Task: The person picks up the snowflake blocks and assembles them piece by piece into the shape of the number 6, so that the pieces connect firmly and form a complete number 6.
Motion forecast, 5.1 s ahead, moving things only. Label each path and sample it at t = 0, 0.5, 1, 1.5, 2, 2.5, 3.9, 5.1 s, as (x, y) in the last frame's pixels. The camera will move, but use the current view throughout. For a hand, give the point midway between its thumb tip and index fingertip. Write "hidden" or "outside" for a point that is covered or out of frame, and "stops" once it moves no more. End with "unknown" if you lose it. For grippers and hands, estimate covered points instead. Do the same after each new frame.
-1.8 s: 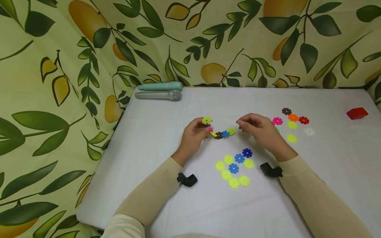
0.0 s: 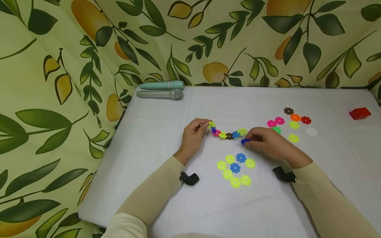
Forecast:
dark blue snowflake block: (245, 141) (232, 134) (224, 125) (221, 126) (219, 126) (214, 123) (210, 123) (210, 123)
yellow snowflake block: (251, 163) (251, 163) (251, 163) (251, 163) (251, 163) (251, 163) (255, 166) (261, 161)
right hand: (248, 145) (238, 137) (231, 127) (228, 127) (224, 127) (236, 131) (253, 161) (263, 165)

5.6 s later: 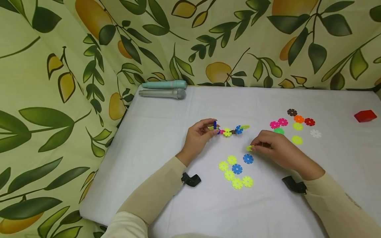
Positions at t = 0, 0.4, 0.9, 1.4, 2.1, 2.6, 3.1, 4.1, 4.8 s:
yellow snowflake block: (250, 148) (232, 130) (220, 123) (218, 124) (213, 121) (209, 119) (208, 120) (211, 122) (215, 124)
light blue snowflake block: (248, 159) (248, 159) (248, 159) (248, 159) (248, 159) (248, 159) (248, 158) (246, 156) (227, 125)
left hand: (219, 126) (219, 126) (219, 127) (220, 127) (217, 123) (214, 122) (213, 122) (214, 124) (216, 127)
right hand: (255, 151) (240, 133) (228, 124) (225, 125) (227, 122) (250, 141) (253, 161) (250, 157) (235, 125)

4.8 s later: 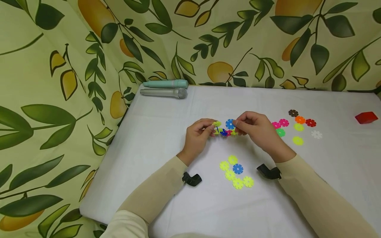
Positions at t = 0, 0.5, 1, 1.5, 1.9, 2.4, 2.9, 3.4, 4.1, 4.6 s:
yellow snowflake block: (217, 124) (217, 125) (217, 127) (211, 123) (209, 124) (209, 125) (209, 124) (213, 126) stops
light blue snowflake block: (230, 124) (224, 123) (222, 125) (215, 118) (211, 119) (212, 120) (210, 121) (214, 120) stops
yellow snowflake block: (233, 160) (233, 160) (233, 160) (233, 160) (233, 160) (233, 160) (232, 163) (234, 164) (236, 158) (235, 153)
right hand: (237, 124) (231, 123) (228, 124) (231, 130) (239, 158) (237, 163) (240, 165) (235, 167) (237, 162) (237, 156)

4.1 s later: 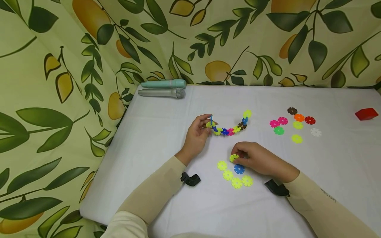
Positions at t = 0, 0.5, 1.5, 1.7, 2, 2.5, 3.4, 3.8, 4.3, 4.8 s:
light blue snowflake block: (211, 120) (212, 121) (215, 125) (215, 125) (215, 126) (214, 127) (215, 128) (211, 123) stops
yellow snowflake block: (234, 157) (233, 152) (223, 122) (221, 123) (220, 123) (217, 122) (217, 124) (213, 118) (206, 117) (207, 118)
left hand: (212, 122) (214, 122) (219, 127) (219, 127) (219, 127) (219, 127) (220, 127) (215, 123) stops
right hand: (235, 162) (235, 156) (229, 125) (228, 126) (227, 127) (223, 124) (224, 126) (227, 116) (250, 135) (240, 167)

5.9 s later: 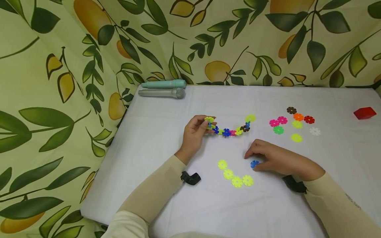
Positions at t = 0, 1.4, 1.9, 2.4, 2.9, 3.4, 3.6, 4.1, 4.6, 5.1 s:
yellow snowflake block: (210, 119) (215, 124) (215, 125) (216, 126) (211, 123) (205, 122) (204, 123) (205, 123) (207, 125) (210, 127)
light blue snowflake block: (255, 164) (227, 128) (223, 124) (222, 124) (217, 122) (209, 119) (208, 119) (209, 120) (212, 121) (216, 125)
yellow snowflake block: (223, 165) (223, 165) (223, 165) (223, 165) (223, 165) (223, 165) (223, 165) (223, 167) (227, 143) (225, 125)
left hand: (211, 120) (216, 126) (217, 127) (217, 128) (214, 125) (214, 121) (213, 120) (213, 120) (217, 122) (220, 126)
right hand: (252, 166) (233, 129) (230, 125) (228, 126) (225, 124) (229, 149) (224, 164) (227, 167) (232, 145) (232, 129)

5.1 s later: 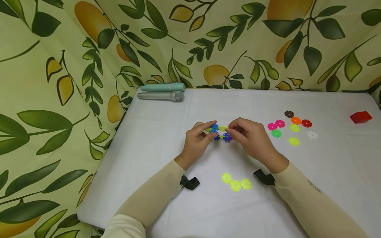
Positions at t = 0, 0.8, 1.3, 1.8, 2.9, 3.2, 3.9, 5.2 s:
yellow snowflake block: (209, 130) (206, 129) (204, 128) (201, 127) hidden hidden hidden hidden
light blue snowflake block: (215, 128) (217, 131) (209, 126) (205, 124) hidden hidden (209, 129) hidden
yellow snowflake block: (223, 128) (224, 130) (212, 122) (207, 120) (205, 121) (205, 121) (209, 123) (215, 128)
yellow snowflake block: (246, 184) (246, 184) (246, 184) (246, 184) (246, 184) (248, 181) (237, 150) (223, 126)
left hand: (219, 129) (222, 132) (214, 124) (210, 123) (208, 124) (208, 124) (210, 125) (217, 130)
right hand: (230, 132) (229, 132) (248, 119) (258, 138) (248, 186) (249, 184) (241, 155) (231, 128)

